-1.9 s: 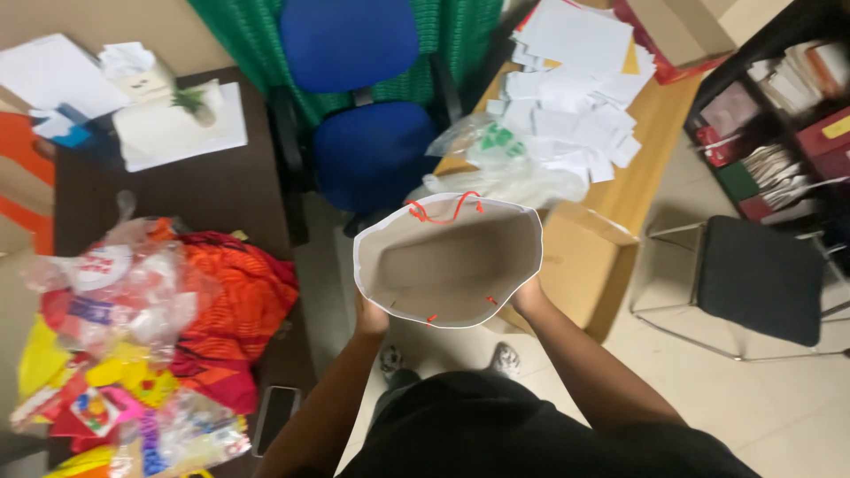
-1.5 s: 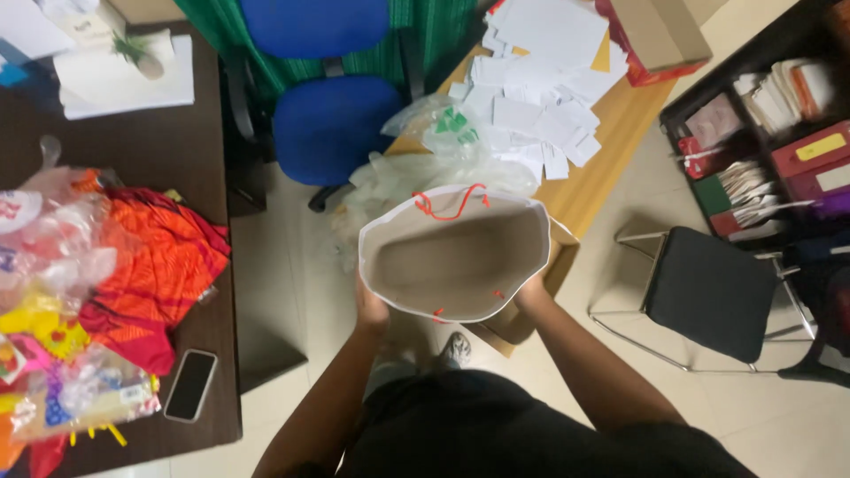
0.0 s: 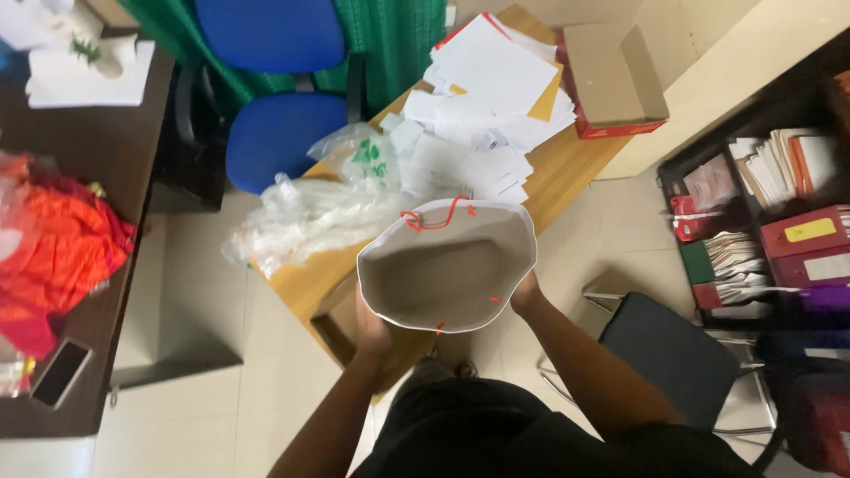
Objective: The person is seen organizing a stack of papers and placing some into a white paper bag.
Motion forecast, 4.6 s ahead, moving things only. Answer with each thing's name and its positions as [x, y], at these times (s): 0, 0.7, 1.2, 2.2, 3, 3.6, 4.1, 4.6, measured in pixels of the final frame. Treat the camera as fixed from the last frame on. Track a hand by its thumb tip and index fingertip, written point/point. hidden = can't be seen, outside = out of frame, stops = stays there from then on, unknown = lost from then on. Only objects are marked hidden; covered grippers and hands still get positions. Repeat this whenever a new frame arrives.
white paper bag with red handles: [446, 266] [490, 183] [517, 169] [603, 126] [616, 121] [554, 85] [471, 90] [434, 133]
left hand: [370, 289]/[374, 265] [430, 220]/[426, 197] [475, 209]/[467, 191] [578, 176]/[550, 138] [592, 154]/[557, 118] [533, 114]/[495, 81] [466, 129]/[396, 116] [402, 219]/[387, 204]
right hand: [511, 244]/[487, 230] [539, 160]/[520, 151] [570, 136]/[543, 142] [624, 99]/[606, 94] [656, 115]/[631, 109] [595, 98]/[569, 100] [544, 80]/[520, 81] [527, 94]/[501, 99]

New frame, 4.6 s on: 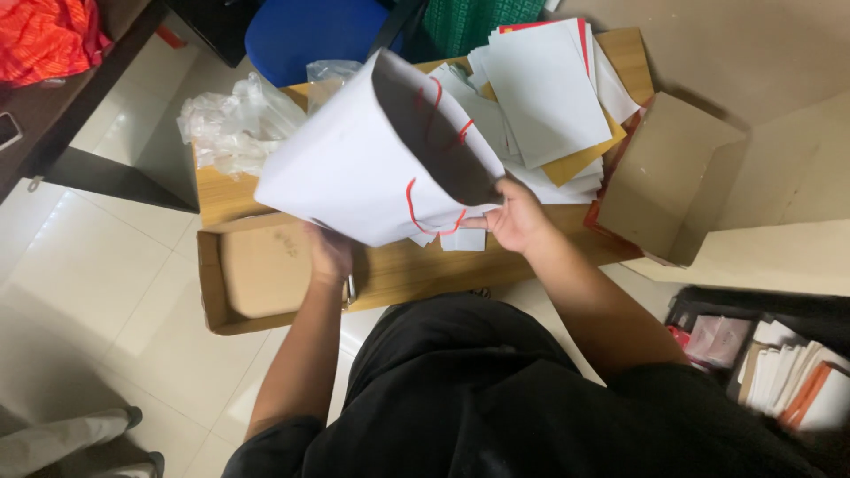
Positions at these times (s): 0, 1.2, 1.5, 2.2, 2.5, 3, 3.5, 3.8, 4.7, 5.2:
white paper bag with red handles: [382, 157] [344, 223] [346, 233] [361, 225] [409, 211] [431, 201] [437, 190] [440, 192] [383, 231] [367, 247]
small white paper slips: [464, 238] [464, 238] [465, 235] [509, 126] [420, 237] [430, 237] hidden hidden [379, 259] [379, 259]
left hand: [302, 223]/[314, 193] [317, 224]/[341, 198] [316, 227]/[344, 198] [338, 205]/[364, 182] [365, 191]/[396, 179] [351, 208]/[401, 197] [362, 205]/[411, 190] [356, 209]/[403, 194] [329, 226]/[326, 210] [328, 242]/[322, 221]
right hand: [494, 179]/[472, 165] [461, 238]/[476, 233] [465, 240]/[478, 236] [522, 144]/[540, 111] [461, 216]/[433, 205] [412, 203]/[403, 189] [407, 192]/[401, 175] [408, 202]/[406, 182] [430, 223]/[425, 197] [411, 241]/[415, 211]

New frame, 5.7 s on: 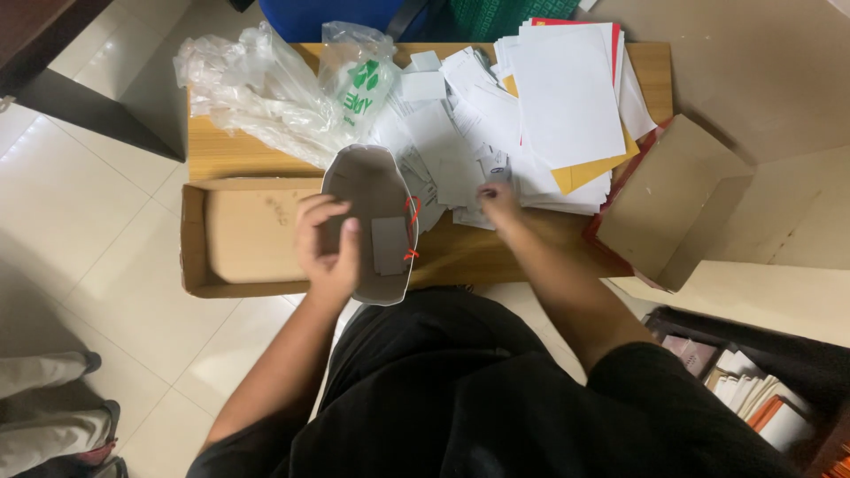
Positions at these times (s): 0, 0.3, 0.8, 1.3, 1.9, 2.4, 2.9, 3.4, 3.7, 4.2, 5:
stack of square white paper slips: hidden hidden hidden [466, 181] [473, 205] [449, 197] [435, 202] [427, 197] [425, 199] [408, 183] [452, 171]
small white paper slip: hidden hidden hidden hidden hidden hidden hidden hidden hidden [502, 186] [489, 166]
left hand: [350, 218]/[341, 205] [395, 219]/[391, 205] [406, 224]/[403, 210] [414, 221]/[411, 209] [467, 216]/[452, 189] [443, 205]/[449, 198] [430, 211]/[435, 199] [423, 204]/[428, 195] [421, 207]/[425, 200] [406, 191]/[409, 178] [448, 185]/[455, 162]
right hand: [476, 194]/[478, 188] [455, 196]/[476, 196] [448, 203]/[479, 195] [473, 199]/[479, 198] [490, 227]/[497, 221] [494, 211]/[498, 203] [479, 213]/[495, 202] [484, 209]/[495, 205] [469, 209]/[487, 202] [501, 206]/[504, 210] [501, 199]/[506, 197]

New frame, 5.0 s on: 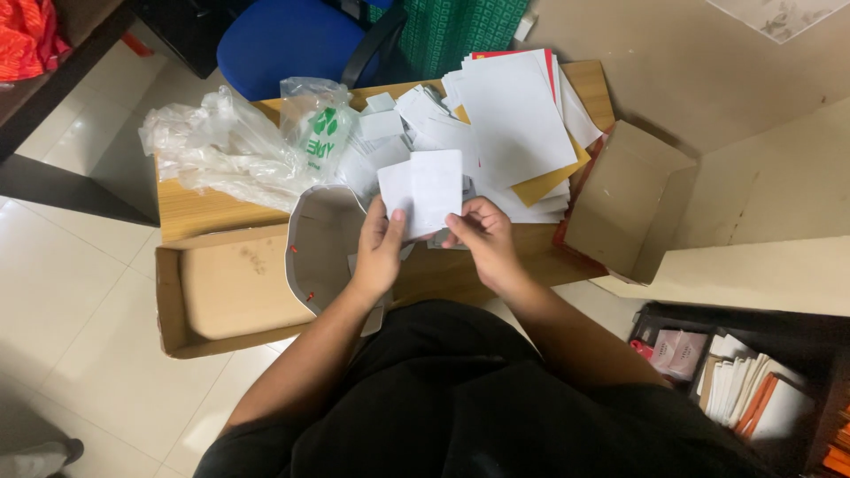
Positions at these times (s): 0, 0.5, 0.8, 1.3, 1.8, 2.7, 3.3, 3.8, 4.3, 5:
stack of square white paper slips: [402, 198] [409, 208] [405, 208] [363, 212] [356, 225] [370, 219] [407, 204] [425, 204] [428, 214] [387, 204]
small white paper slip: hidden hidden hidden hidden hidden [424, 239] [472, 170] [435, 198] [434, 214] hidden
left hand: [399, 211]/[405, 189] [406, 220]/[408, 202] [401, 225]/[401, 203] [359, 230]/[361, 210] [354, 247]/[348, 217] [368, 240]/[362, 212] [403, 228]/[400, 199] [406, 224]/[417, 204] [410, 229]/[422, 208] [377, 229]/[384, 200]
right hand: [452, 218]/[457, 216] [431, 229]/[442, 234] [423, 228]/[434, 232] [421, 238]/[420, 227] [421, 248]/[416, 236] [429, 226]/[425, 219] [487, 201]/[494, 190] [414, 252]/[415, 230] [443, 217]/[448, 197] [430, 224]/[427, 211]

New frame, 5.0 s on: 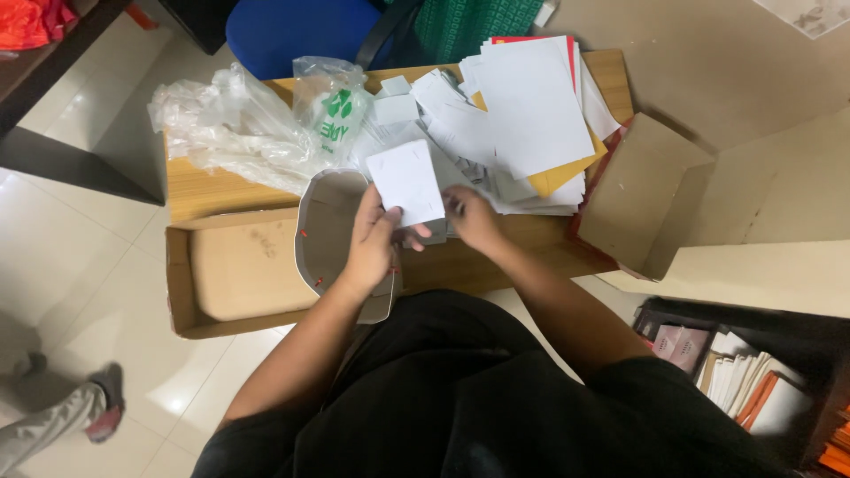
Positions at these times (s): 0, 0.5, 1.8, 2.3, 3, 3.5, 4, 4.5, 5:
stack of square white paper slips: [405, 185] [370, 195] [444, 179] [432, 178] [439, 169] [428, 175] [394, 174] [410, 191] [375, 204]
printed white paper slip: hidden [427, 233] [451, 203] [437, 183] [443, 170] [433, 175] hidden hidden hidden
left hand: [395, 210]/[402, 180] [363, 223]/[365, 191] [425, 205]/[438, 179] [420, 206]/[425, 169] [418, 199]/[436, 182] [414, 211]/[427, 186] [389, 212]/[393, 187] [390, 226]/[386, 225] [312, 230]/[289, 207]
right hand: [444, 207]/[441, 194] [439, 236]/[440, 219] [450, 224]/[440, 193] [448, 220]/[449, 194] [459, 194]/[458, 180] [451, 196]/[447, 180] [444, 187]/[430, 177] [410, 203]/[407, 178] [380, 209]/[367, 189]

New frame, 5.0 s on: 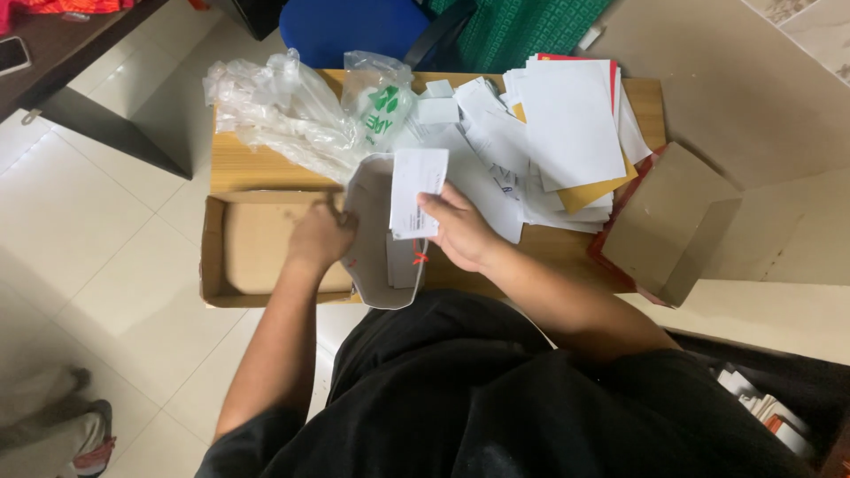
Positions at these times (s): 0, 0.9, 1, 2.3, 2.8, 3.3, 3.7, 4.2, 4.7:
white paper bag with red handles: [385, 232] [445, 160] [448, 157] [414, 118] [314, 99] [225, 111] [252, 124] [260, 127] [261, 134]
stack of square white paper slips: [417, 193] hidden hidden [279, 155] stops
left hand: [354, 210]/[333, 186] [410, 187]/[403, 142] [408, 191]/[402, 145] [350, 160]/[325, 122] [280, 152]/[205, 109] [187, 133]/[111, 117] [215, 139]/[149, 138] [199, 147]/[160, 124] [194, 152]/[161, 131]
right hand: [425, 196]/[413, 176] [405, 178]/[411, 176] [394, 168]/[393, 162] [496, 193]/[532, 155] [350, 170]/[374, 117] [261, 158]/[260, 138] [293, 160]/[305, 112] [303, 166]/[315, 115] [303, 167]/[317, 118]

